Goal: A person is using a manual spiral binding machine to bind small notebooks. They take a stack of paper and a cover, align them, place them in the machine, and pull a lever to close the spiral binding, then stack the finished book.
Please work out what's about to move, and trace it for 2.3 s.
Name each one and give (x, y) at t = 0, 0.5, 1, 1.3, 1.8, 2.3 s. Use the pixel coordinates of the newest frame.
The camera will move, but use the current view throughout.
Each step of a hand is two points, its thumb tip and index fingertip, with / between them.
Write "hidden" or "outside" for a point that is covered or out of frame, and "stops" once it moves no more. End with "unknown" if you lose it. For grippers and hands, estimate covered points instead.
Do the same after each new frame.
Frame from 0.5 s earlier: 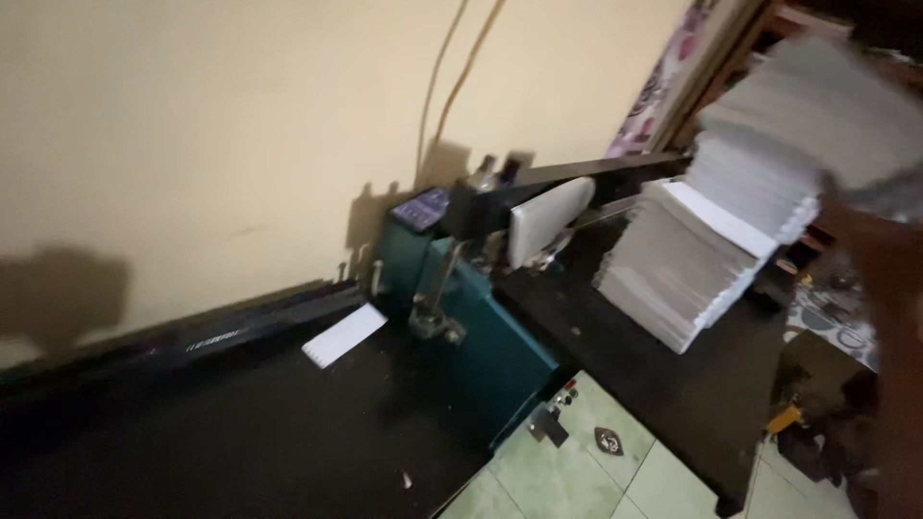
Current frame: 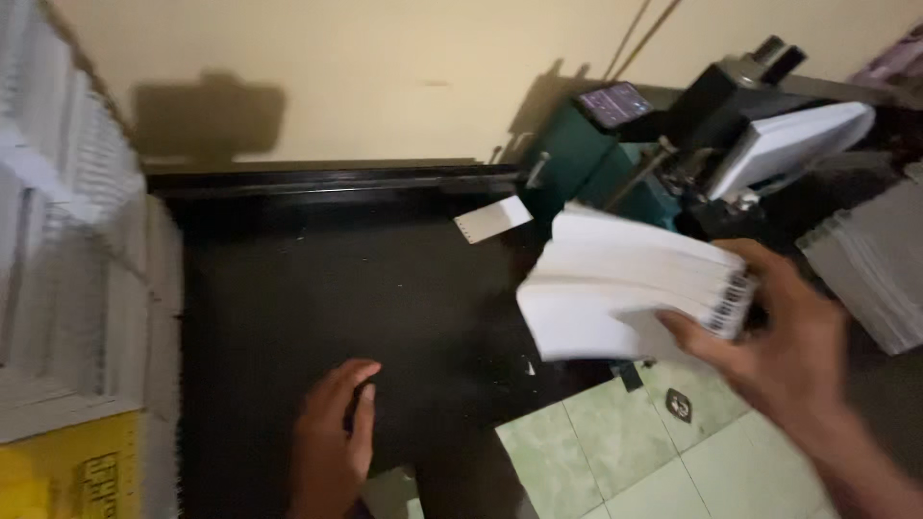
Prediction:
stack of small white spiral notebooks: (632, 288) (556, 303) stops
small white spiral notebook: hidden hidden (561, 286) (564, 296) (430, 392) (325, 424)
left hand: (366, 391)/(376, 368) (382, 379)/(394, 359) (566, 384)/(536, 342) (529, 385)/(529, 357) (424, 403)/(395, 353) (353, 439)/(337, 406)
right hand: (673, 317)/(724, 252) (559, 369)/(571, 319) (593, 358)/(587, 336) (592, 358)/(592, 348) (484, 372)/(482, 367) (378, 428)/(355, 413)

